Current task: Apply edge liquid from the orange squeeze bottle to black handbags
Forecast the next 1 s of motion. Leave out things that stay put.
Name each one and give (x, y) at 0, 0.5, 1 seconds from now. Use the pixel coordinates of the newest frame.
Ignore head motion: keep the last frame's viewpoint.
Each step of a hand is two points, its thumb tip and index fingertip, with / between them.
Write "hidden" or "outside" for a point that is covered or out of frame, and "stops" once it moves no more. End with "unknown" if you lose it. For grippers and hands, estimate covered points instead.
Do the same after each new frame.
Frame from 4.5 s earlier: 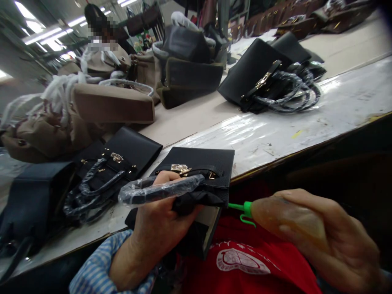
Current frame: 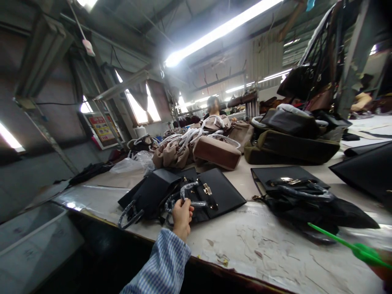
black handbag with gold clasp: (208, 196) (211, 198) (220, 247)
left hand: (191, 196)/(190, 202) (199, 172)/(195, 176) (229, 173)/(218, 180)

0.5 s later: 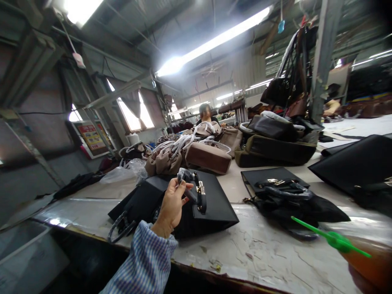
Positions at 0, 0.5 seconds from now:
black handbag with gold clasp: (201, 204) (204, 250)
left hand: (189, 179)/(186, 183) (213, 179)/(205, 186)

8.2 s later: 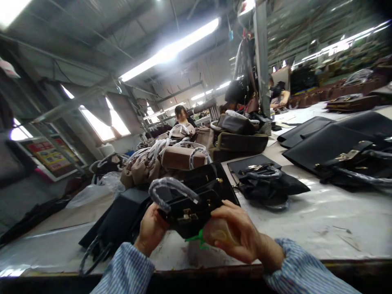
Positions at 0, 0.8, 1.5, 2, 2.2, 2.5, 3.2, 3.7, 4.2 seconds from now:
orange squeeze bottle with green nozzle: (219, 233) hidden hidden hidden hidden outside (228, 215) (214, 223) (242, 225)
black handbag with gold clasp: (195, 200) (208, 227) (202, 232) (198, 244) (201, 238) (196, 237) (194, 250) (195, 254) (196, 247)
right hand: (218, 245)/(213, 217) outside/(223, 270) outside/(215, 283) outside outside outside/(276, 270) (233, 198)/(213, 204) (223, 210)/(211, 209) (245, 208)/(233, 210)

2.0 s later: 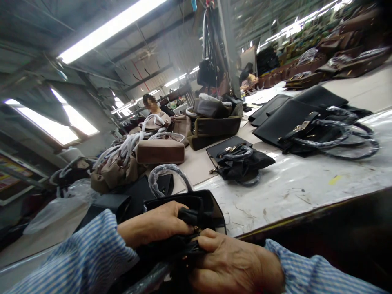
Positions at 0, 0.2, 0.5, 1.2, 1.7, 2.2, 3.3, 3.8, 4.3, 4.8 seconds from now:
orange squeeze bottle with green nozzle: hidden hidden (264, 271) (202, 206) (189, 217) (216, 213) (278, 198) (291, 207) (271, 212) (266, 212)
black handbag with gold clasp: (178, 241) (180, 234) (176, 234) (171, 251) (174, 253) (178, 242) (183, 242) (197, 260) (201, 272) (201, 274)
left hand: (195, 235)/(188, 234) (186, 213)/(179, 214) (169, 204)/(162, 206) (175, 199)/(181, 200) (200, 235)/(192, 206) (183, 212)/(181, 210) (193, 192)/(191, 192) (219, 215)/(217, 213) (219, 221)/(215, 218) (219, 221)/(216, 219)
right hand: outside/(193, 285) outside/(215, 293) (269, 283)/(250, 243) (206, 187)/(186, 197) (196, 202)/(185, 203) (216, 196)/(208, 199) (273, 188)/(267, 181) (288, 202)/(285, 187) (265, 207)/(265, 198) (260, 210)/(260, 200)

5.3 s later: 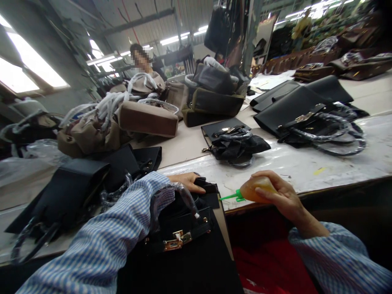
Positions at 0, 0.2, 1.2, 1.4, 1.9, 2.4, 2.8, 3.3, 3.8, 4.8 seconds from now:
orange squeeze bottle with green nozzle: (256, 189) (259, 194) (260, 208) (261, 214) (262, 203) (261, 205) (263, 203) (262, 185) (251, 180) (241, 167)
black handbag with gold clasp: (183, 243) (183, 243) (183, 244) (183, 243) (183, 243) (183, 243) (180, 228) (164, 216) (163, 200) (172, 176)
left hand: (207, 195)/(204, 194) (207, 195)/(204, 195) (208, 196)/(204, 194) (207, 196)/(203, 193) (208, 197)/(203, 191) (207, 197)/(203, 192) (195, 186)/(194, 183) (177, 169)/(177, 166) (180, 171)/(183, 168) (183, 150)/(186, 143)
right hand: (255, 188)/(254, 179) (256, 193)/(254, 183) (258, 208)/(253, 196) (259, 215)/(252, 203) (259, 203)/(257, 190) (257, 204)/(254, 193) (260, 203)/(256, 190) (262, 185)/(256, 170) (249, 182)/(250, 167) (239, 168)/(240, 159)

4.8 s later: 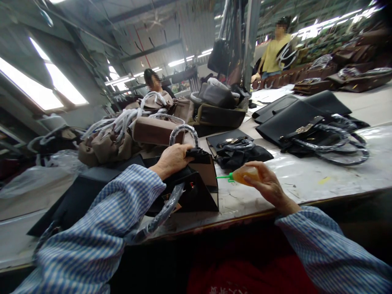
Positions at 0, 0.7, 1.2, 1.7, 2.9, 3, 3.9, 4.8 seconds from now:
orange squeeze bottle with green nozzle: (245, 176) (243, 176) (243, 181) (243, 178) (243, 182) stops
black handbag with gold clasp: (181, 184) (181, 185) (182, 186) (183, 185) (182, 192) (182, 193) stops
left hand: (191, 159)/(193, 153) (192, 160)/(192, 157) (193, 161)/(194, 159) (193, 161)/(194, 160) (191, 169)/(193, 168) (191, 170)/(194, 169) (192, 174)/(195, 173) (191, 175)/(193, 174)
right hand: (243, 177)/(244, 168) (241, 177)/(242, 169) (240, 179)/(241, 172) (241, 178)/(242, 170) (240, 180)/(241, 175) stops

